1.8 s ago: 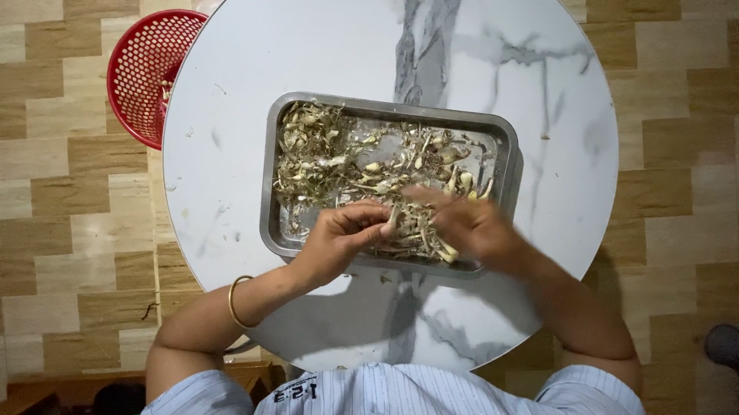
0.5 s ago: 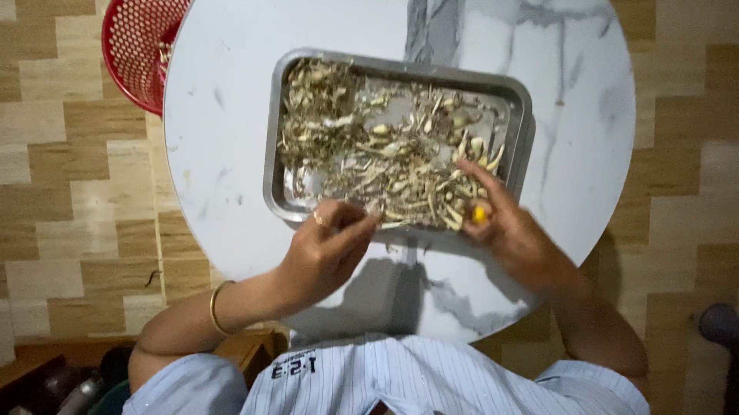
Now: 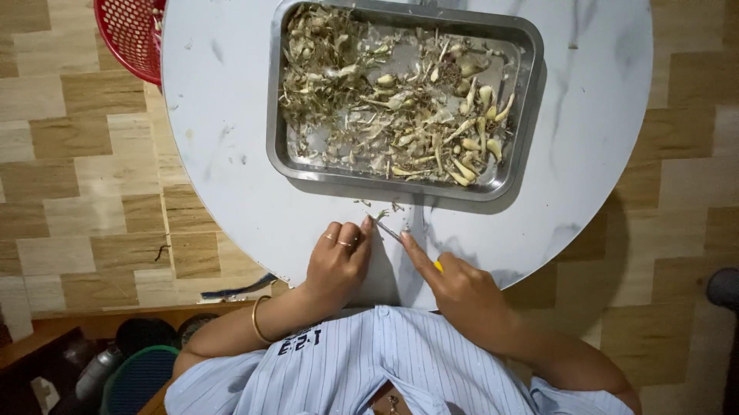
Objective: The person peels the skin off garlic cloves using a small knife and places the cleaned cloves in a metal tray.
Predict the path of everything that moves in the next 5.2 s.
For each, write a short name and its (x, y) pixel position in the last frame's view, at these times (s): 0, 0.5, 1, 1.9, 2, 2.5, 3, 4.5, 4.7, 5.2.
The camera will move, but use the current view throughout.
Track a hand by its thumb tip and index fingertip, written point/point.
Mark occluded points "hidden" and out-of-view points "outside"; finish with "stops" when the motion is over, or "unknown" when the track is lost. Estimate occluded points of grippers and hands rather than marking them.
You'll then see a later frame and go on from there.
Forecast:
small knife with yellow handle: (402, 240) (393, 234) (406, 243) (454, 229) (446, 236) (457, 226) (459, 224) (413, 144) (387, 152) (387, 141)
pale garlic clove with long stem: hidden hidden hidden hidden hidden hidden hidden (390, 141) (380, 137) (370, 157)
left hand: (370, 227)/(367, 220) (372, 227)/(371, 224) (362, 222)/(352, 231) (341, 219)/(346, 213) (342, 220)/(357, 205) (364, 212)/(363, 209) (376, 234)/(381, 233) (398, 155)/(403, 150) (387, 157)/(387, 148) (381, 178)/(390, 164)
right hand: (456, 270)/(406, 242) (446, 261)/(394, 236) (461, 278)/(410, 248) (462, 265)/(461, 221) (462, 274)/(457, 231) (474, 264)/(465, 222) (475, 266)/(469, 223) (408, 196)/(418, 146) (422, 180)/(406, 128) (431, 171)/(409, 145)

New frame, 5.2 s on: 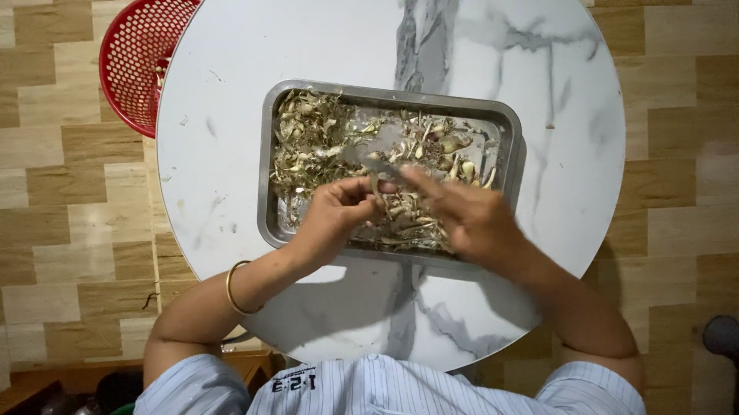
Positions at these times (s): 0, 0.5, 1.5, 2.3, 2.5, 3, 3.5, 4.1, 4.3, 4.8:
small knife with yellow handle: (390, 172) (395, 211) (398, 218) (399, 228) (408, 189) (398, 229) (406, 202) (394, 226) (402, 197) (437, 149)
pale garlic clove with long stem: (375, 187) (393, 195) (393, 200) (398, 206) (395, 207) (396, 203) (395, 217) (394, 207) stops
left hand: (385, 206)/(394, 193) (391, 233)/(400, 207) (392, 232)/(408, 202) (396, 238)/(410, 199) (396, 233)/(406, 195) (395, 234)/(410, 200) (389, 236)/(407, 205) (385, 231)/(398, 203) (391, 234)/(402, 204) (392, 230)/(401, 201)
right hand: (432, 200)/(411, 176) (426, 223)/(402, 180) (433, 229)/(409, 179) (430, 237)/(407, 189) (445, 212)/(416, 181) (424, 238)/(399, 177) (446, 223)/(413, 199) (427, 236)/(402, 188) (441, 221)/(410, 189) (465, 189)/(445, 152)

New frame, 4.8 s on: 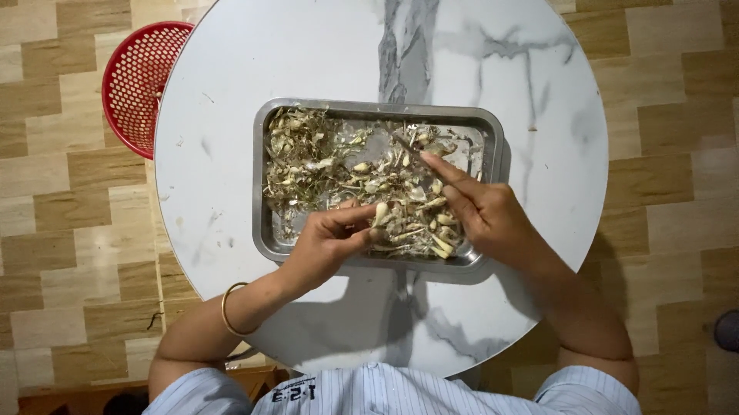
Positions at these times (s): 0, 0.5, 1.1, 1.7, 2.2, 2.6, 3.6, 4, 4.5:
small knife with yellow handle: (420, 156) (422, 194) (386, 220) (380, 215) (399, 203) (398, 204) (410, 195) (386, 226) (393, 203)
left hand: (382, 236)/(390, 207) (374, 235)/(390, 213) (376, 239)/(394, 225) (380, 230)/(391, 209) (375, 227)/(388, 205) (373, 227)/(386, 203) (374, 223)/(384, 202) (369, 235)/(388, 208) (384, 237)/(397, 207)
right hand: (449, 192)/(428, 158) (437, 225)/(410, 189) (417, 239)/(395, 199) (411, 233)/(394, 185) (413, 239)/(396, 191) (420, 227)/(401, 192) (414, 226)/(394, 177) (412, 239)/(395, 188) (420, 221)/(398, 198)

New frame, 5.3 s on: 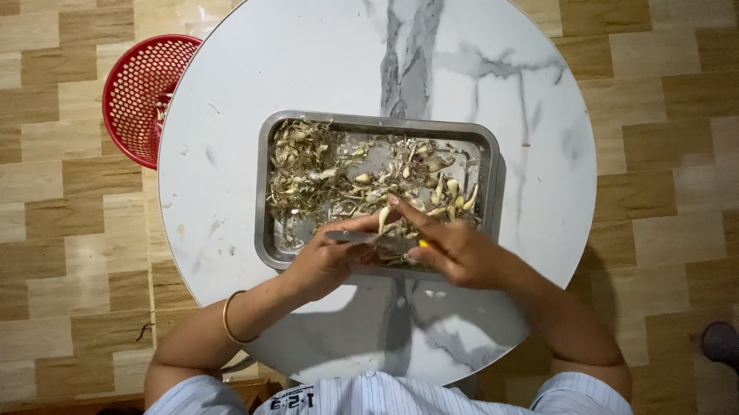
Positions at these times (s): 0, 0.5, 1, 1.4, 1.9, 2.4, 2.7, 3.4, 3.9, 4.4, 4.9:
small knife with yellow handle: (385, 240) (411, 197) (429, 189) (406, 205) (408, 217) (382, 239) (384, 243) (407, 226) (385, 247) (393, 225) (394, 228)
pale garlic clove with long stem: (383, 217) (386, 224) (385, 222) (384, 218) (381, 218) (386, 222) (385, 224) (385, 230) (386, 224) (383, 226) (381, 232)
right hand: (413, 251)/(396, 201) (437, 221)/(412, 192) (438, 224)/(421, 211) (430, 232)/(407, 202) (420, 244)/(399, 190) (411, 252)/(398, 203) (410, 259)/(396, 211) (417, 243)/(398, 197) (411, 260)/(398, 206) (417, 240)/(389, 202) (423, 248)/(397, 219)

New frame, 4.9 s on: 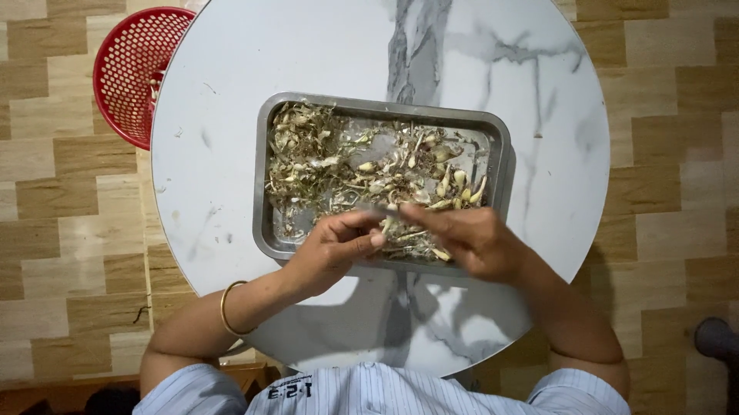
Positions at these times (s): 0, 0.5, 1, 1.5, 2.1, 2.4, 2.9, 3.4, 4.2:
small knife with yellow handle: (402, 216) (400, 214) (390, 235) (407, 199) (401, 221) (408, 220) (432, 184) (417, 210) (424, 179)
right hand: (431, 237)/(405, 206) (424, 231)/(402, 206) (418, 246)/(399, 202) (437, 221)/(413, 188) (424, 234)/(399, 193) (433, 236)/(415, 196) (450, 203)/(434, 192) (437, 230)/(417, 191) (448, 205)/(445, 189)

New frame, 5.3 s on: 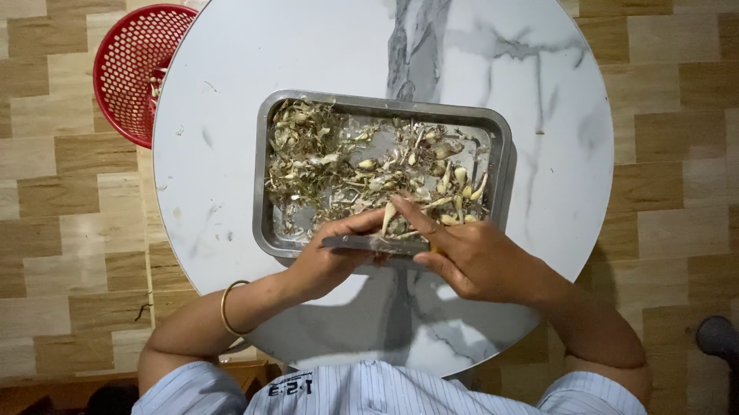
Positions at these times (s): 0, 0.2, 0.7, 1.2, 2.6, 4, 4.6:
small knife with yellow handle: (388, 244) (388, 240) (394, 236) (387, 245) (388, 223) (393, 201) (388, 228)
right hand: (413, 254)/(391, 193) (418, 251)/(397, 194) (424, 251)/(409, 191) (415, 258)/(399, 195) (414, 241)/(390, 215) (427, 226)/(404, 197) (413, 246)/(404, 189)

